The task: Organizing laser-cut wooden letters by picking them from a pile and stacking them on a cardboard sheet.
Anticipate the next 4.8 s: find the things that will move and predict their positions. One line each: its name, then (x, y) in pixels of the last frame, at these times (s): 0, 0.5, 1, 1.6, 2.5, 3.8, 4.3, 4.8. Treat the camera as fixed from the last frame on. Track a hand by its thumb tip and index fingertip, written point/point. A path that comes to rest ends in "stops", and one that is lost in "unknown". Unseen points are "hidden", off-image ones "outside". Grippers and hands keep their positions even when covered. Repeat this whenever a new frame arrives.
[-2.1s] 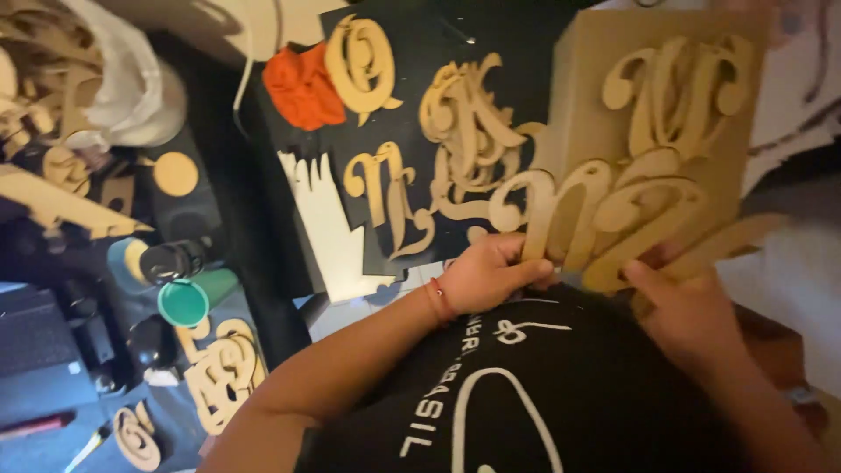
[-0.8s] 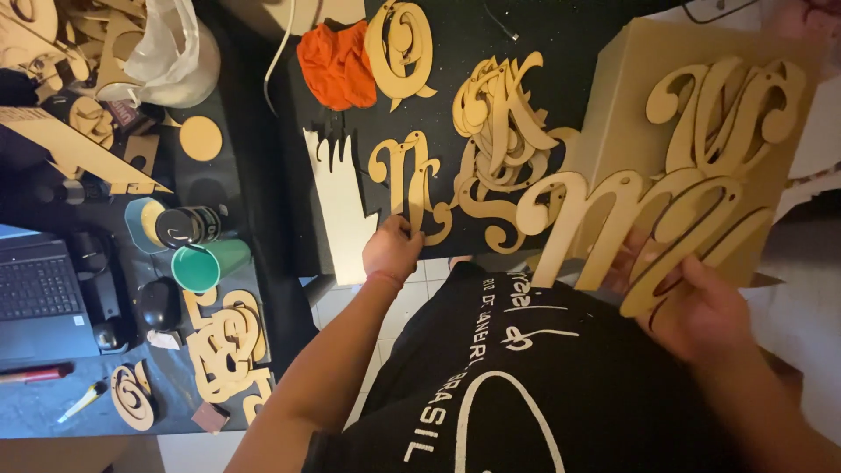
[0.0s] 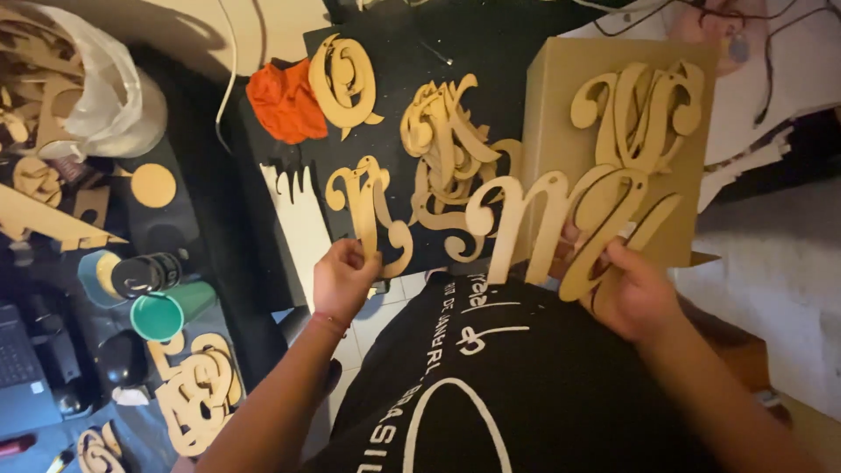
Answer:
wooden script letter U: (615, 226) (602, 235) (594, 237) (571, 252) (601, 261) (603, 247) stops
wooden script letter M: (532, 223) (520, 222) (510, 222) (482, 245) (348, 205) stops
wooden script letter L: (373, 217) (529, 231) (521, 234) (507, 236) (364, 203) (365, 198) (363, 200) (361, 203)
left hand: (385, 261)/(370, 262) (498, 271)/(479, 261) (482, 271)/(446, 257) (493, 304)/(493, 283) (361, 234)/(360, 227) (366, 240)/(354, 234) (350, 234)/(353, 230) (346, 236)/(351, 229)
right hand: (614, 236)/(578, 230) (605, 236)/(566, 245) (594, 241)/(560, 252) (578, 267)/(569, 296) (597, 259)/(558, 245) (602, 248)/(565, 248) stops

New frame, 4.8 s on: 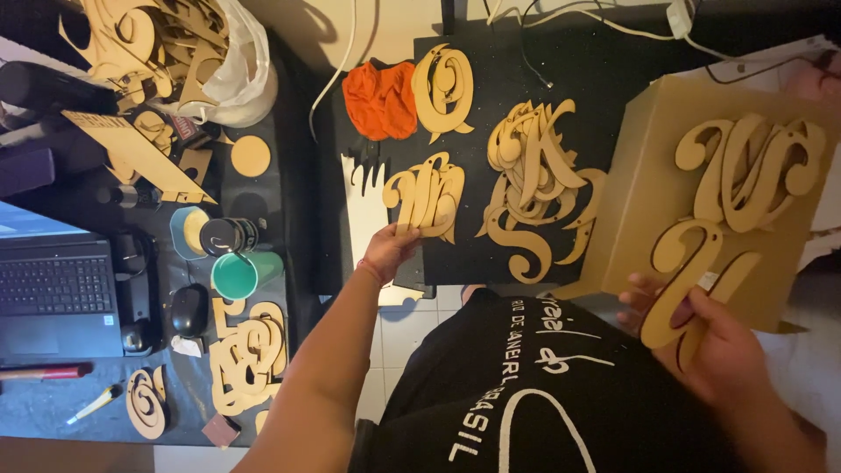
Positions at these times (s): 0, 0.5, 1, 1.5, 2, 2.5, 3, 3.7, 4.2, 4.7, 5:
wooden script letter U: (694, 285) (691, 280) (694, 272) (698, 274) (698, 272) (712, 293) (716, 294) (711, 293) (707, 297) (708, 301) (710, 304)
wooden script letter M: (423, 197) (417, 194) (418, 180) (423, 172) (424, 106) (436, 73) (409, 72) (423, 80) (394, 82) (438, 78) (440, 78)
wooden script letter L: (443, 197) (438, 193) (441, 179) (446, 171) (449, 108) (461, 75) (434, 72) (449, 81) (417, 83) (462, 82) (464, 83)
wooden script letter N: (426, 196) (421, 194) (422, 181) (427, 173) (429, 109) (440, 77) (412, 75) (426, 83) (396, 85) (440, 82) (442, 82)
left hand: (418, 227)/(420, 222) (415, 226)/(419, 219) (419, 215)/(421, 210) (423, 207)/(425, 200) (427, 151)/(427, 145) (438, 110)/(431, 108) (408, 111)/(402, 107) (421, 120)/(413, 116) (394, 121)/(385, 119) (437, 114)/(430, 112) (439, 114)/(432, 108)
right hand: (692, 286)/(649, 278) (689, 278)/(647, 274) (694, 275)/(644, 270) (696, 275)/(652, 269) (695, 277)/(646, 270) (711, 296)/(669, 282) (714, 298)/(679, 281) (709, 293)/(671, 282) (706, 299)/(669, 283) (707, 303)/(670, 287) (708, 307)/(674, 292)

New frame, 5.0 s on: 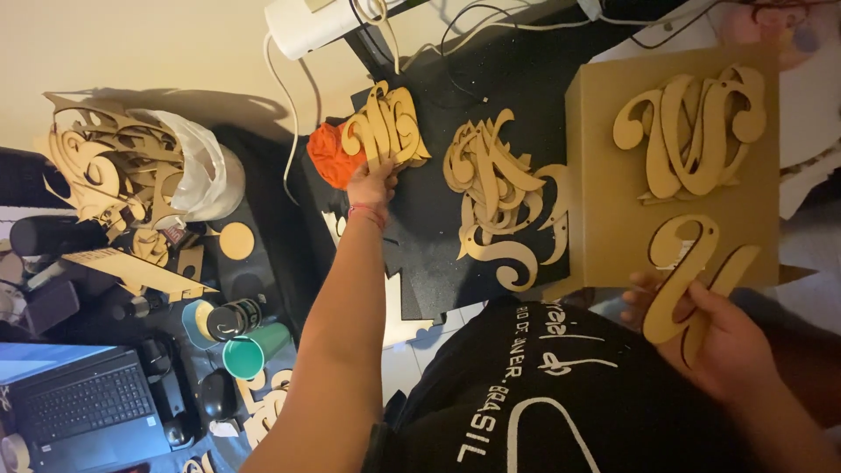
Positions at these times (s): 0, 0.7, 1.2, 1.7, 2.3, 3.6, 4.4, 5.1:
wooden script letter U: (691, 279) (689, 281) (679, 274) (680, 276) (680, 283) (665, 250) (690, 249) (725, 258)
wooden script letter K: (491, 160) (491, 160) (491, 160) (491, 160) (490, 156) (416, 232) (421, 218) (419, 215)
left hand: (389, 160)/(383, 155) (384, 165)/(384, 159) (385, 167)/(363, 162) (475, 225)/(469, 225) (508, 223)/(516, 185) (415, 278)/(417, 269) (442, 246)/(438, 251) (494, 199)/(474, 186)
right hand: (690, 282)/(654, 274) (687, 284)/(651, 273) (643, 284)/(643, 280) (651, 298)/(640, 283) (661, 304)/(644, 292) (649, 271)/(650, 270) (671, 269)/(657, 254) (703, 279)/(682, 265)

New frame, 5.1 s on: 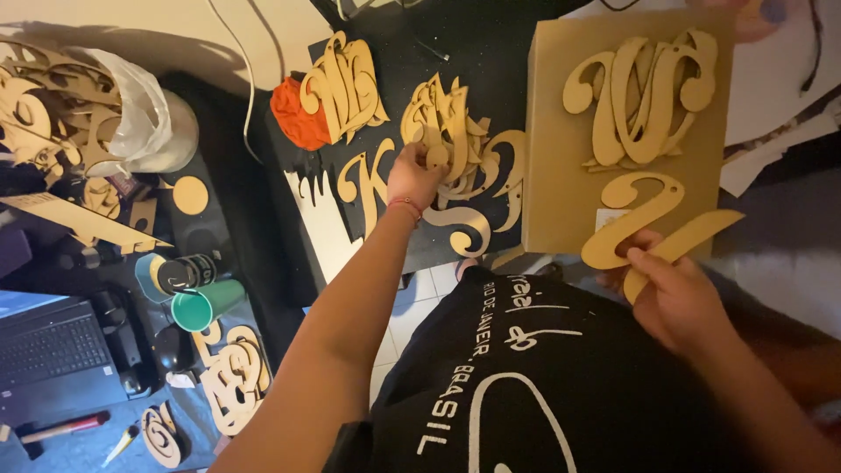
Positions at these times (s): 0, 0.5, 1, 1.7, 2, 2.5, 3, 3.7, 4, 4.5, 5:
wooden script letter U: (650, 233) (630, 225) (624, 219) (664, 237) (672, 243) (684, 253) (684, 268) (675, 261) (660, 253) (650, 249) (635, 239)
wooden script letter I: (451, 138) (425, 167) (413, 168) (433, 128) (452, 97) (489, 75) (501, 54) (493, 54) stops
wooden script letter J: hidden hidden hidden hidden hidden hidden hidden (453, 124) (453, 124) (450, 134) (447, 144)
left hand: (443, 166)/(427, 151) (408, 189)/(398, 190) (396, 191)/(393, 193) (409, 161)/(417, 143) (431, 136)/(434, 119) (466, 109)/(460, 92) (475, 86)/(477, 67) (431, 132)/(426, 138) (465, 172)/(449, 152) (441, 183)/(439, 162) (445, 193)/(438, 169)
right hand: (629, 252)/(613, 238) (611, 243)/(610, 223) (603, 239)/(607, 214) (641, 256)/(633, 237) (648, 262)/(633, 245) (654, 271)/(641, 255) (657, 284)/(652, 270) (651, 277)/(642, 263) (637, 273)/(629, 260) (630, 270)/(620, 256) (615, 259)/(610, 248)

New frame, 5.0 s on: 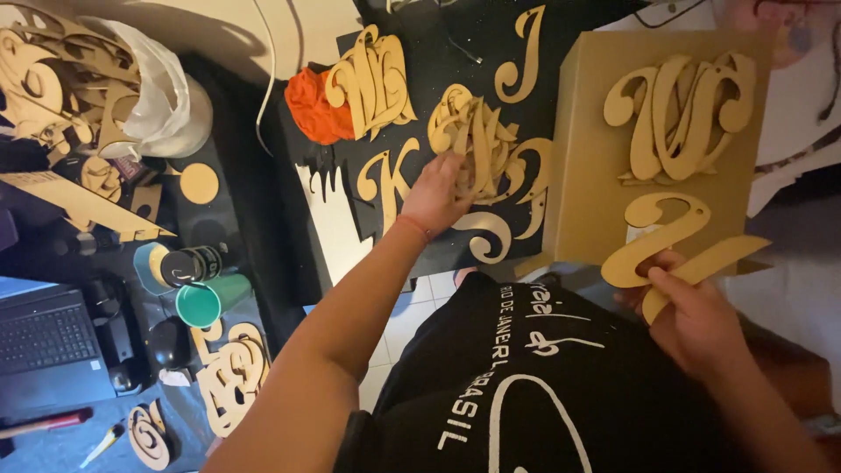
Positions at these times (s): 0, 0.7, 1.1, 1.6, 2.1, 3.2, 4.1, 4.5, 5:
wooden script letter U: (673, 251) (703, 261) (704, 255) (694, 245) (681, 243) (660, 239) (647, 231) (655, 227) (735, 173)
wooden script letter K: (389, 180) (389, 180) (389, 180) (389, 180) (389, 180) (386, 187) (382, 200) (389, 170) (545, 224)
wooden script letter J: (480, 145) (482, 136) (477, 124) (399, 193) (402, 189) (395, 188) (388, 202) (407, 175) (560, 244)
left hand: (472, 195)/(466, 170) (482, 185)/(477, 139) (477, 185)/(471, 133) (398, 241)/(398, 210) (402, 231)/(374, 209) (398, 227)/(384, 236) (374, 240)/(379, 235) (393, 228)/(395, 216) (492, 281)/(486, 293)
right hand: (651, 270)/(645, 259) (681, 277)/(668, 257) (676, 278)/(677, 252) (673, 264)/(668, 240) (661, 261)/(643, 241) (645, 258)/(644, 238) (629, 252)/(618, 242) (622, 286)/(612, 257) (720, 202)/(662, 190)

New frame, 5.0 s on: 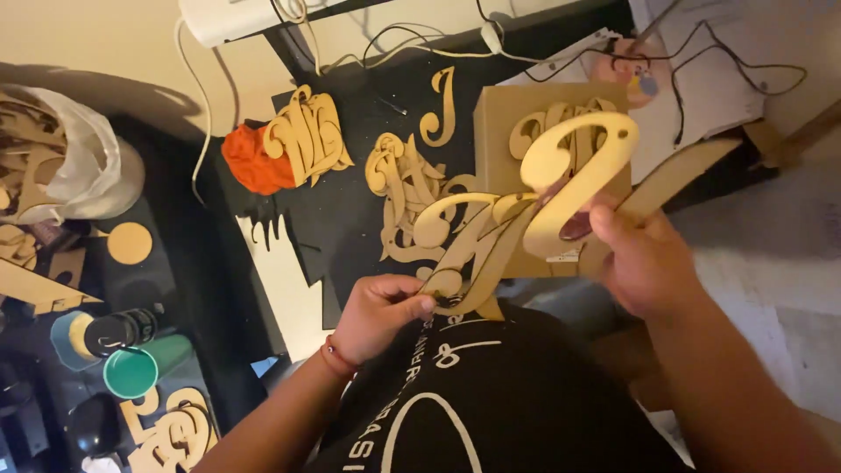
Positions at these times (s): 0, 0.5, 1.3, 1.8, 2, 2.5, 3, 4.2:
wooden script letter U: (605, 191) (620, 201) (625, 213) (617, 211) (613, 213) (633, 234) (645, 276) (649, 281)
wooden script letter K: (470, 243) (475, 249) (480, 255) (476, 258) (475, 260) (345, 176) (305, 131) (305, 133)
wooden script letter J: (486, 260) (492, 266) (494, 268) (490, 271) (490, 273) (352, 182) (314, 132) (315, 131)
left hand: (435, 302)/(432, 314) (434, 296)/(442, 302) (455, 322)/(449, 299) (441, 307)/(422, 319) (430, 298)/(420, 318) (329, 219)/(339, 224) (293, 159)/(301, 182) (276, 204)/(275, 203)
right hand: (598, 213)/(559, 209) (611, 216)/(581, 188) (609, 229)/(582, 236) (601, 228)/(575, 218) (592, 235)/(568, 219) (640, 238)/(607, 221) (597, 299)/(639, 296) (631, 302)/(642, 301)

